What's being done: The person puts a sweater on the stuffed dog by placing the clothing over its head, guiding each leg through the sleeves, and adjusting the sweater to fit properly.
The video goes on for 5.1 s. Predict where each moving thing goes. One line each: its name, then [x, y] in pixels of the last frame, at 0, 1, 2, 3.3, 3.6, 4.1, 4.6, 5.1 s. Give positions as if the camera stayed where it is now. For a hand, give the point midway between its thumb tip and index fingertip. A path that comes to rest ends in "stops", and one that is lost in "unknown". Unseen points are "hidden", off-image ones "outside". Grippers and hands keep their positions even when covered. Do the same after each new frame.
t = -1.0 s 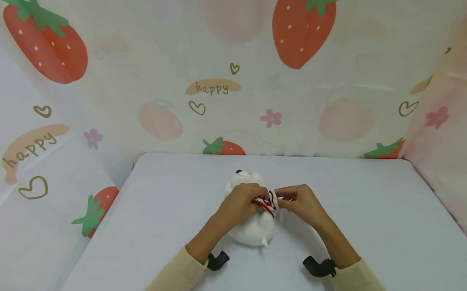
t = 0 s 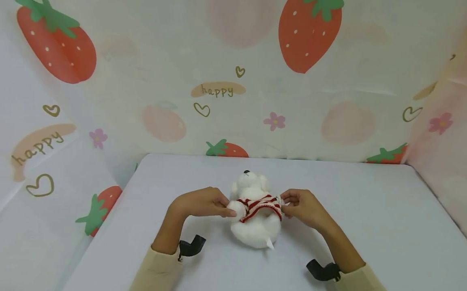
white stuffed dog: [255, 211] [261, 210] [262, 209] [267, 218] [266, 217] [267, 217] [270, 217] [271, 218]
red and white striped sweater: [260, 205] [267, 204] [267, 203] [271, 204] [269, 203] [270, 202] [274, 204] [275, 205]
left hand: [224, 210] [238, 209] [237, 205] [245, 196] [247, 196] [247, 197] [250, 204] [246, 218]
right hand: [273, 201] [275, 204] [276, 203] [278, 197] [277, 197] [276, 200] [280, 199] [296, 209]

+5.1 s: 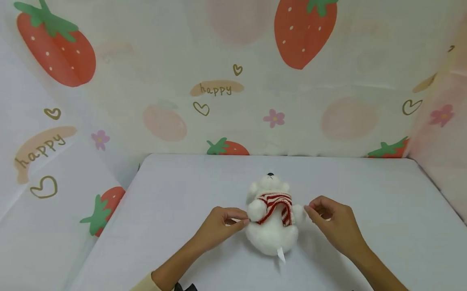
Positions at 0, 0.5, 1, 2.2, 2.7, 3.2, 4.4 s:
red and white striped sweater: [276, 202] [276, 201] [276, 203] [272, 211] [268, 210] [270, 208] [269, 206]
left hand: [247, 216] [256, 220] [256, 221] [244, 210] [250, 210] [249, 206] [253, 194]
right hand: [296, 206] [278, 216] [275, 218] [289, 208] [274, 206] [279, 205] [278, 204]

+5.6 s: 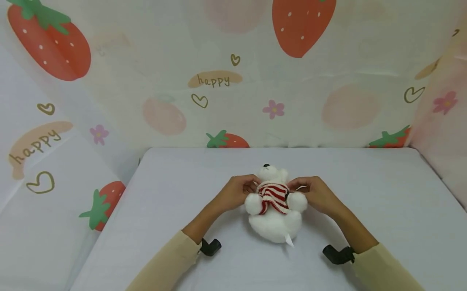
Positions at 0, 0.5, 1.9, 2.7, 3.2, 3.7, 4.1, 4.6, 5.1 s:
red and white striped sweater: [274, 196] [277, 195] [281, 194] [284, 197] [283, 199] [281, 198] [279, 201] [278, 196] [278, 197]
left hand: [254, 188] [248, 187] [257, 206] [247, 208] [249, 211] [261, 196] [258, 199] [257, 198] [258, 188]
right hand: [282, 189] [288, 191] [285, 210] [298, 208] [301, 218] [279, 183] [266, 185] [273, 181] [279, 188]

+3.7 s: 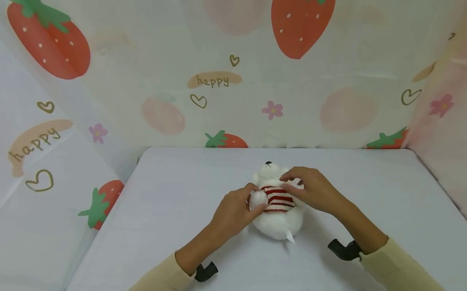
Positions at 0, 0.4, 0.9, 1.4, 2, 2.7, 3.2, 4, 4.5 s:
white stuffed dog: [277, 202] [275, 203] [275, 204] [275, 205] [271, 204] [268, 180] [270, 199] [271, 209] [270, 205]
red and white striped sweater: [279, 198] [276, 201] [275, 196] [276, 196] [271, 197] [271, 194] [271, 190] [270, 185] [270, 182]
left hand: [259, 196] [256, 199] [255, 198] [257, 188] [252, 193] [257, 179] [256, 194] [261, 203] [255, 194]
right hand: [277, 183] [264, 185] [271, 181] [277, 188] [283, 189] [272, 178] [276, 187] [266, 177] [272, 178]

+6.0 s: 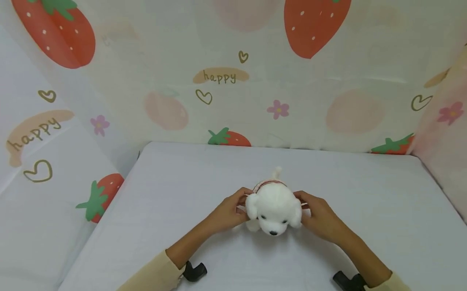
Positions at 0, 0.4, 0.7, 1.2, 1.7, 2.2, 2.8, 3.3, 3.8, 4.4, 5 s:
white stuffed dog: [274, 205] [274, 206] [274, 209] [274, 211] [273, 216] [273, 214] [272, 212] stops
red and white striped sweater: [271, 183] [270, 182] [273, 186] [272, 188] [273, 192] [273, 189] stops
left hand: [250, 201] [259, 206] [259, 208] [252, 210] [249, 218] [245, 202] [244, 196] [258, 182] [254, 181] [250, 189] [247, 188]
right hand: [284, 201] [279, 205] [278, 207] [282, 212] [285, 224] [287, 201] [291, 204] [281, 189] [283, 185] [286, 194] [290, 195]

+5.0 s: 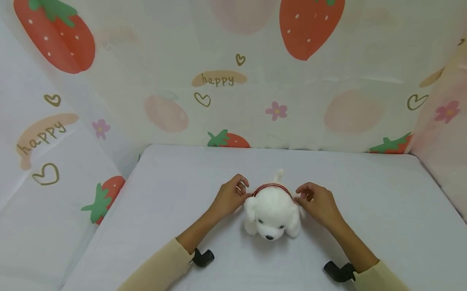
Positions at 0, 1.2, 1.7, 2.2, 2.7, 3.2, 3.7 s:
white stuffed dog: [272, 209] [271, 206] [276, 205] [274, 206] [274, 206] [274, 206] [274, 199]
red and white striped sweater: [272, 186] hidden hidden [274, 183] [274, 182] [274, 182] [260, 181]
left hand: [246, 189] [257, 203] [258, 204] [254, 203] [247, 194] [245, 194] [256, 207]
right hand: [288, 195] [276, 210] [277, 210] [282, 209] [287, 194] [290, 194] [281, 203]

